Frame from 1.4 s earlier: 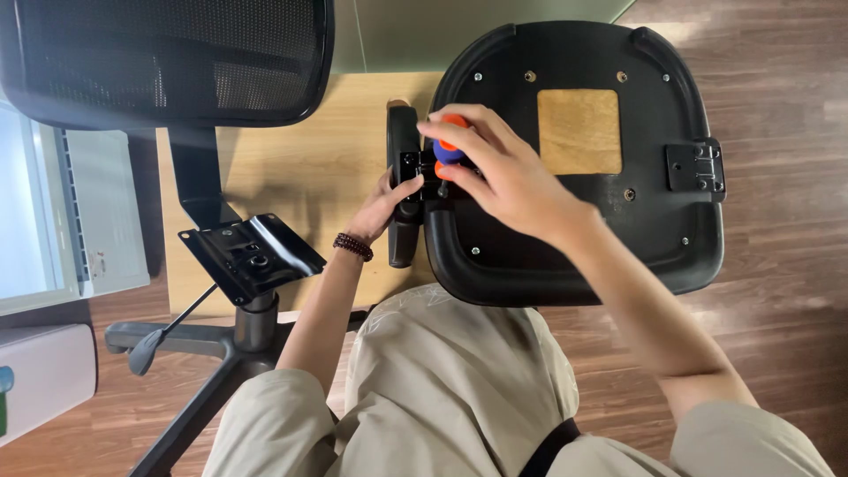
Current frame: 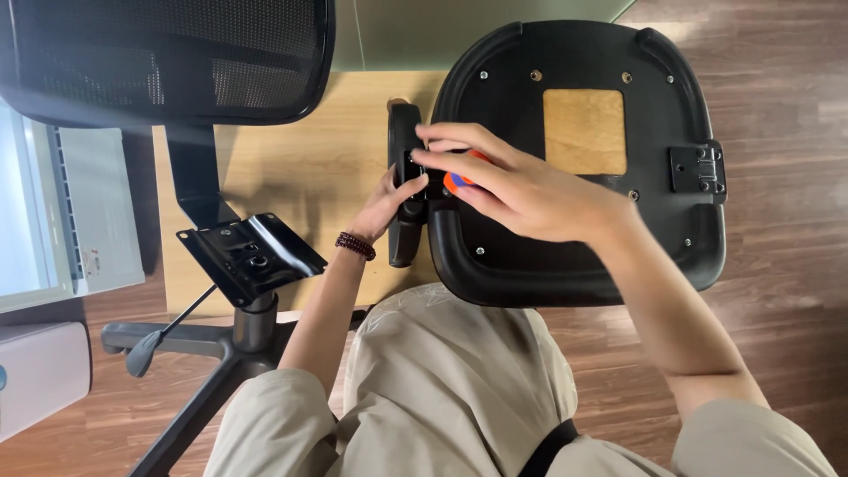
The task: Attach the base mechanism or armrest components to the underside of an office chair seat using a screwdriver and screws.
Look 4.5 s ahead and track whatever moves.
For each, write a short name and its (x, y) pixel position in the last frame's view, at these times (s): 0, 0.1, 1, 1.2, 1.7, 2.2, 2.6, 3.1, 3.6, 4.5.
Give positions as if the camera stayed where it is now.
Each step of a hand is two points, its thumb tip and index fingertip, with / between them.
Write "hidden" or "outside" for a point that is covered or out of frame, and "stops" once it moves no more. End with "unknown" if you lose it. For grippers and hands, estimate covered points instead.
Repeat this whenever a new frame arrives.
orange and blue screwdriver: (458, 180) (465, 183) (457, 163) (458, 162) (459, 176) (467, 176) (462, 162) (465, 165) (456, 157) (466, 165)
right hand: (458, 194)/(422, 149) (472, 202)/(429, 157) (441, 181)/(447, 135) (450, 183)/(435, 130) (440, 191)/(445, 147) (474, 192)/(448, 153) (454, 179)/(441, 124) (445, 170)/(456, 132) (441, 183)/(451, 141) (435, 173)/(456, 135)

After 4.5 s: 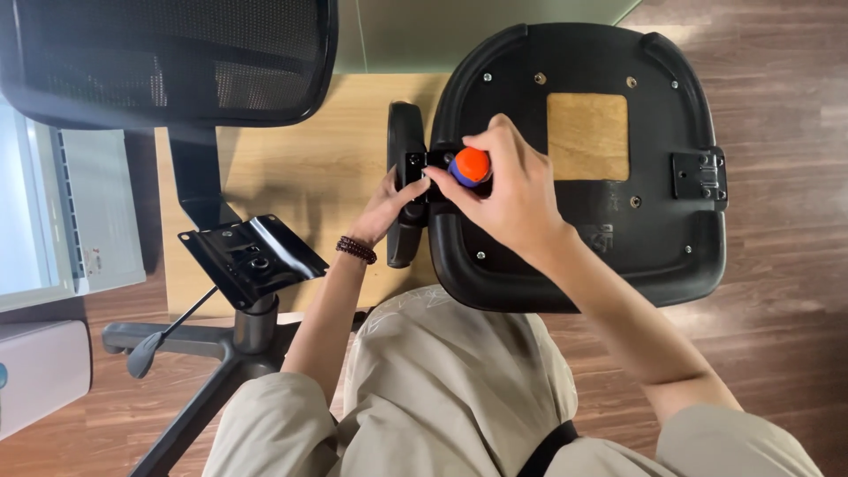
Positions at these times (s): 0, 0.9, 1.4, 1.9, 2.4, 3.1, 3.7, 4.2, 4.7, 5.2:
orange and blue screwdriver: (470, 168) (470, 183) (457, 166) (452, 156) (450, 163) (451, 155) (456, 158) (448, 147) (457, 145) (453, 158)
right hand: (439, 176)/(461, 139) (468, 195)/(441, 157) (436, 178)/(434, 137) (436, 175)/(434, 133) (450, 178)/(439, 130) (448, 169)/(452, 121) (452, 167)/(446, 119) (436, 166)/(450, 105) (429, 154)/(461, 117) (448, 173)/(435, 122)

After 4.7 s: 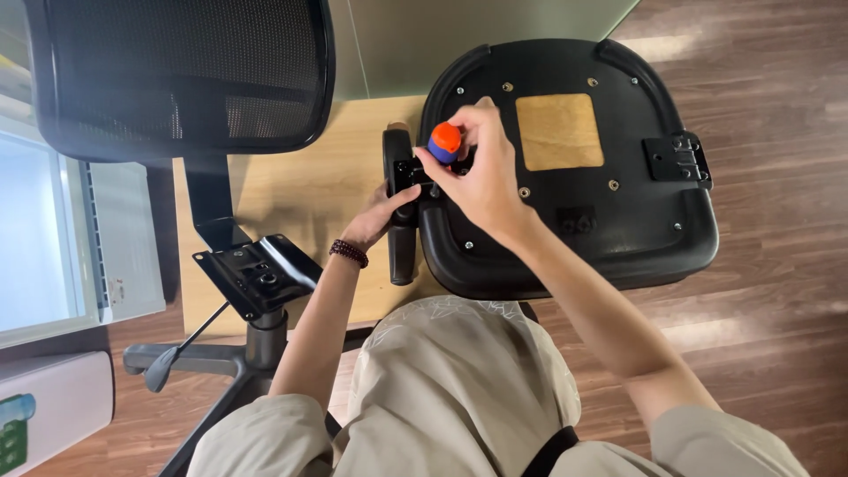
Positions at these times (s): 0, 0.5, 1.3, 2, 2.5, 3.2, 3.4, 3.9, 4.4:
right hand: (419, 157)/(445, 120) (436, 171)/(420, 124) (427, 164)/(425, 116) (440, 172)/(418, 131) (445, 170)/(424, 119) (447, 167)/(432, 112) (441, 166)/(426, 118) (427, 163)/(410, 115) (420, 162)/(421, 125)

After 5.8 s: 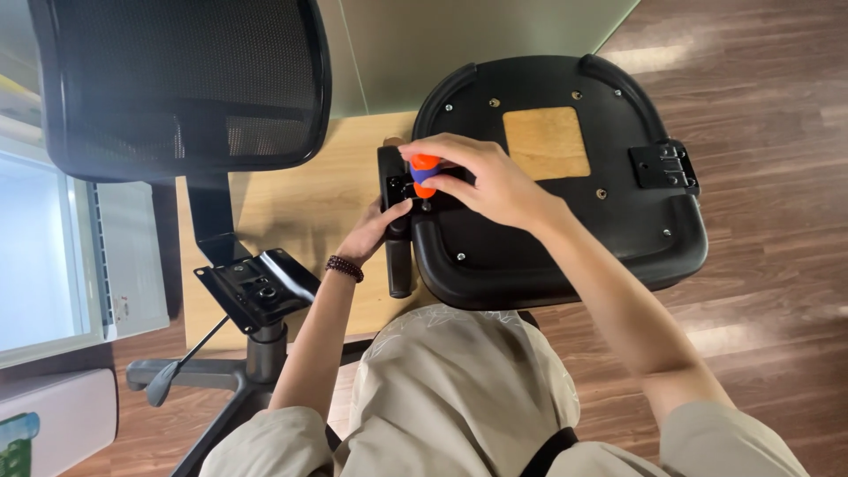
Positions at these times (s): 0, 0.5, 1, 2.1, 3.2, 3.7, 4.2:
orange and blue screwdriver: (424, 174) (426, 175) (435, 171) (435, 160) (529, 123) (518, 143) (497, 193)
left hand: (406, 203)/(407, 188) (409, 202)/(411, 189) (409, 204)/(412, 189) (405, 202)/(407, 187) (406, 203)/(408, 190) (407, 201)/(400, 188) (375, 185)/(345, 173)
right hand: (426, 186)/(406, 148) (426, 185)/(413, 147) (429, 184)/(418, 140) (433, 166)/(421, 126) (544, 102)/(554, 59) (544, 111)/(551, 103) (517, 203)/(510, 171)

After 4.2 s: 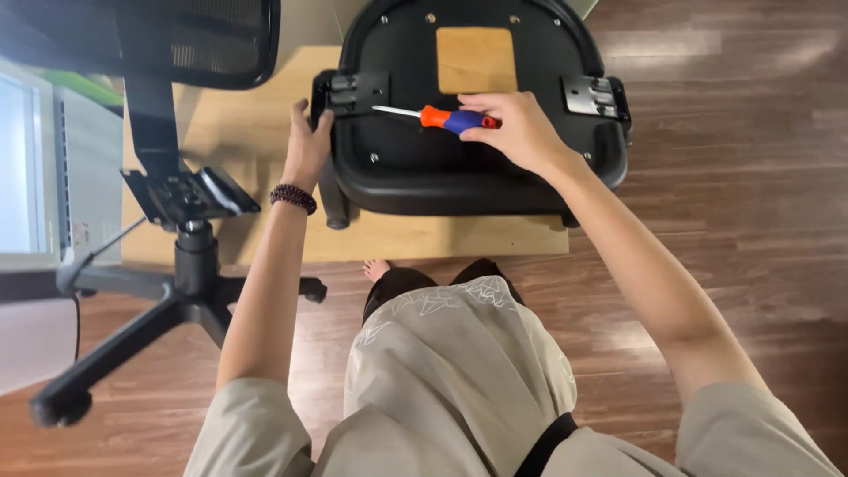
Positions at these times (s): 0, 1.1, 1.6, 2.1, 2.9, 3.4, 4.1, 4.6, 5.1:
orange and blue screwdriver: (445, 119) (489, 133) (486, 146) (486, 151) (496, 163) (490, 169) (460, 153) (455, 173) (447, 183)
small black screw: hidden hidden hidden (484, 199) (459, 222) (490, 248) hidden hidden (391, 106)
left hand: (332, 114)/(305, 101) (468, 183)/(475, 116) (469, 211)/(476, 124) (480, 214)/(473, 126) (492, 217)/(484, 141) (482, 183)/(479, 156) (454, 159)/(441, 153) (453, 179)/(436, 166) (448, 191)/(430, 175)
right hand: (464, 130)/(460, 97) (477, 202)/(492, 166) (488, 211)/(484, 202) (486, 203)/(488, 192) (452, 224)/(450, 218) (470, 253)/(462, 237) (512, 153)/(511, 146) (509, 138)/(512, 130) (397, 109)/(400, 106)

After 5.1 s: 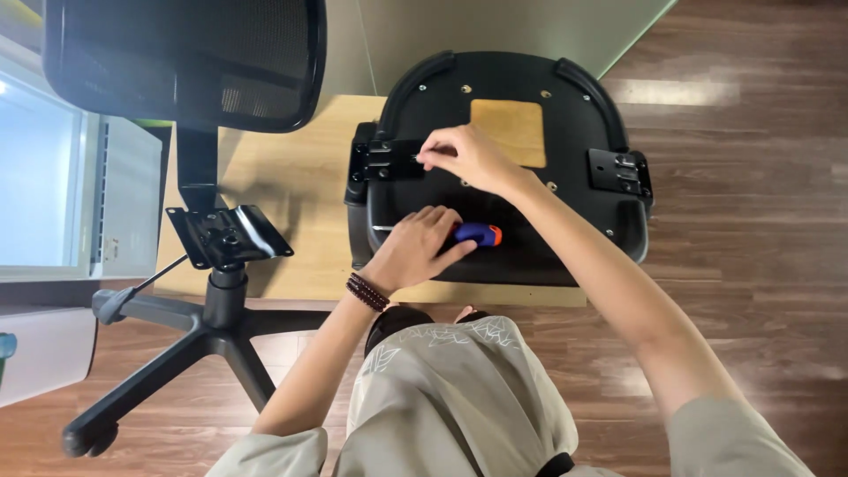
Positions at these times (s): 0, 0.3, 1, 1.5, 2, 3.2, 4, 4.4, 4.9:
orange and blue screwdriver: (469, 235) (471, 235) (477, 238) (477, 238) (476, 238) (453, 104) stops
small black screw: (419, 158) (420, 137) (420, 154) (421, 157) hidden (421, 161) stops
left hand: (470, 243)/(452, 225) (476, 245)/(458, 226) (480, 247)/(461, 231) (480, 246)/(462, 231) (478, 245)/(463, 230) (427, 211)/(412, 177) (432, 209)/(414, 163) stops
right hand: (424, 160)/(426, 157) (419, 143)/(417, 134) (426, 157)/(422, 151) (426, 162)/(427, 159) (420, 166)/(434, 149) (451, 100)/(458, 54) stops

